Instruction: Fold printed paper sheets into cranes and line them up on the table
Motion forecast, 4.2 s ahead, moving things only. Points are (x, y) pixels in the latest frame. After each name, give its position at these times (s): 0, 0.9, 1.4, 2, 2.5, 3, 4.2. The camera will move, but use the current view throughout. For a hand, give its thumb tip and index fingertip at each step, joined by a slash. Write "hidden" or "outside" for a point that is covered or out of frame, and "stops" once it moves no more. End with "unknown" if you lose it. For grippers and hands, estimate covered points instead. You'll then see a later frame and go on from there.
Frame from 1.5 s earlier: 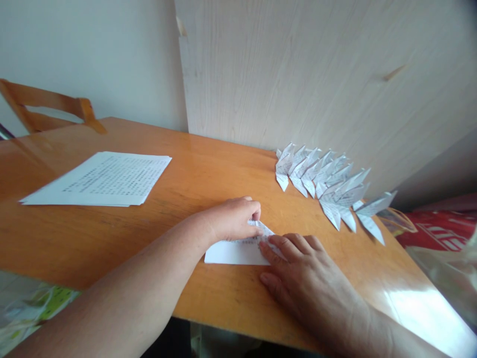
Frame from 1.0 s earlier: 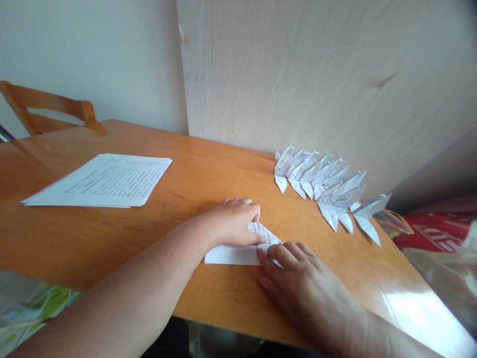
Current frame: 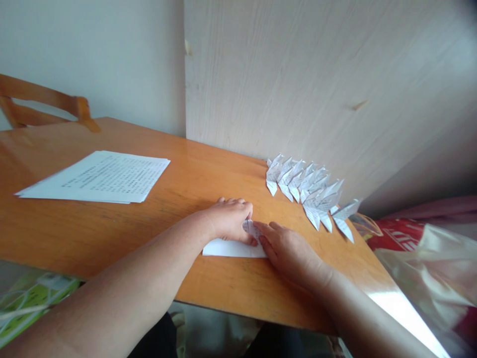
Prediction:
right hand: (262, 237)/(256, 232) (260, 234)/(248, 222) (265, 237)/(253, 228) (296, 255)/(273, 243) (312, 270)/(287, 255) (320, 272)/(299, 261) (258, 238)/(265, 235)

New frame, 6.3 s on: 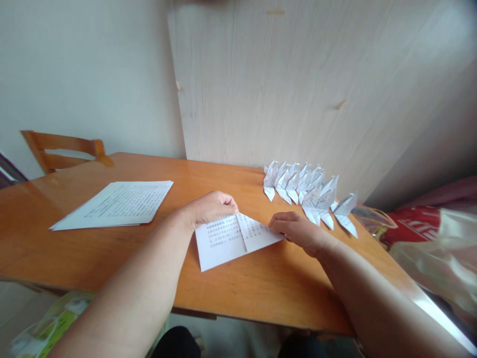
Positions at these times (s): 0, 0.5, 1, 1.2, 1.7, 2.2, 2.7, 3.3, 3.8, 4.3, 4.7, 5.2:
folded printed paper sheet: (237, 238) (236, 231) (241, 229) (245, 216) (246, 210) (254, 205) (254, 238) (253, 238) (251, 241) (248, 244) stops
left hand: (240, 213)/(236, 216) (239, 210)/(233, 213) (240, 205)/(238, 211) (232, 191)/(230, 195) (250, 191)/(243, 198) (241, 201)/(239, 202) (247, 225)/(249, 221) (242, 233)/(247, 227) (242, 232)/(247, 227) (240, 232)/(249, 222) (242, 232)/(248, 227) (242, 232)/(248, 226)
right hand: (273, 230)/(276, 234) (282, 212)/(279, 213) (267, 220)/(270, 229) (271, 212)/(274, 222) (266, 222)/(259, 220) (275, 216)/(269, 213) (269, 219)/(270, 223) (270, 219)/(270, 222) (269, 226)/(262, 226) (269, 243)/(258, 241) (269, 249)/(257, 247) (269, 253)/(259, 253)

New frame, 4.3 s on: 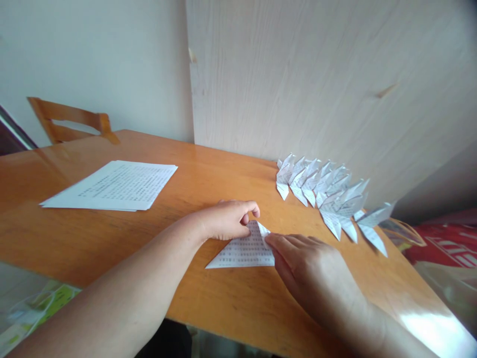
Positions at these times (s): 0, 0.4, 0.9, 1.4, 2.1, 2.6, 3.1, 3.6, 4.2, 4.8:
left hand: (247, 232)/(258, 221) (249, 232)/(256, 227) (250, 233)/(256, 226) (249, 234)/(255, 226) (250, 233)/(256, 226) (249, 233)/(256, 226) (249, 234)/(253, 219) (255, 230)/(252, 219) (253, 222)/(250, 218) (248, 215)/(249, 217)
right hand: (281, 252)/(268, 246) (280, 258)/(265, 253) (280, 262)/(267, 261) (277, 265)/(269, 265) (272, 270)/(265, 266) (272, 267)/(270, 272) (271, 262)/(264, 259) stops

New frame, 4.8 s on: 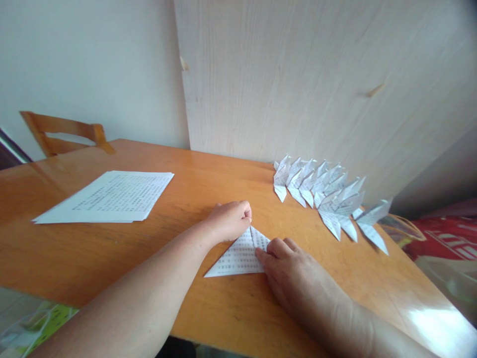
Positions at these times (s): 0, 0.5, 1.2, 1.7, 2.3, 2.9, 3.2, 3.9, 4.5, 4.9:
left hand: (247, 219)/(247, 221) (253, 236)/(257, 240) (261, 250)/(258, 239) (261, 251)/(256, 237) (263, 254)/(252, 230) stops
right hand: (271, 270)/(263, 268) (271, 266)/(263, 264) (274, 265)/(264, 266) (272, 255)/(265, 254) (269, 250)/(259, 240) (263, 245)/(252, 235) (266, 245)/(254, 232) (292, 255)/(270, 243) (319, 270)/(288, 256) (331, 283)/(301, 266)

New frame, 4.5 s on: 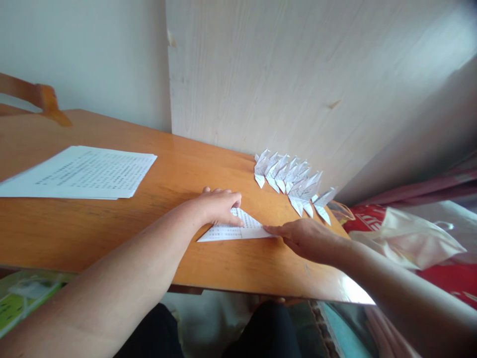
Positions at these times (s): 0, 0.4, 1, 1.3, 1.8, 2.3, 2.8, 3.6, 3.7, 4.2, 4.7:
folded printed paper sheet: (239, 228) (240, 227) (240, 228) (242, 226) (240, 239) (282, 274) (300, 303) (289, 305) (280, 305) (270, 315) (264, 299)
left hand: (245, 225)/(237, 210) (244, 226)/(237, 210) (244, 225)/(237, 211) (243, 206)/(236, 207) (232, 186)/(225, 194) (237, 176)/(230, 187) (255, 306)/(252, 323) outside outside outside outside
right hand: (286, 235)/(264, 228) (293, 244)/(273, 235) (293, 244)/(280, 239) (281, 233)/(270, 227) (249, 284)/(252, 242) (307, 290)/(297, 287) (348, 330)/(328, 328) outside outside (362, 330)/(338, 326) (367, 313)/(332, 293)

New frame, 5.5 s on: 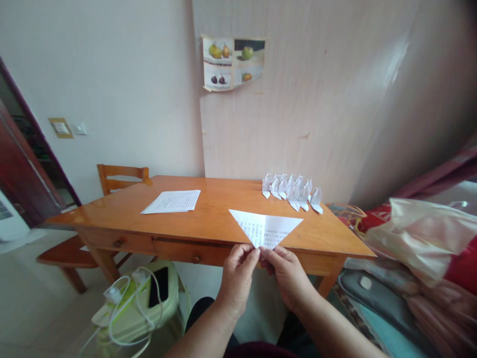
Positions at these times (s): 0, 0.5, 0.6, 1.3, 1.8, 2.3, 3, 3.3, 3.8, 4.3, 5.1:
folded printed paper sheet: (265, 228) (261, 235) (260, 236) (266, 240) (260, 240) (259, 257) (259, 264) (259, 265) (257, 266) (257, 266) (259, 259)
left hand: (258, 251)/(259, 252) (246, 245)/(244, 254) (238, 241)/(236, 250) (221, 229)/(221, 232) (248, 248)/(251, 247) (245, 252)/(245, 252) (245, 252)/(248, 257) (246, 252)/(249, 257) (245, 253)/(247, 257) (246, 253)/(248, 257) (245, 251)/(249, 250)
right hand: (263, 248)/(261, 259) (256, 255)/(254, 265) (255, 258)/(255, 271) (258, 261)/(256, 270) (260, 262)/(256, 257) (274, 249)/(267, 258) (267, 255)/(266, 264) (266, 256)/(266, 265) (265, 257)/(265, 263) (265, 259)/(266, 264) (264, 267)/(262, 273)

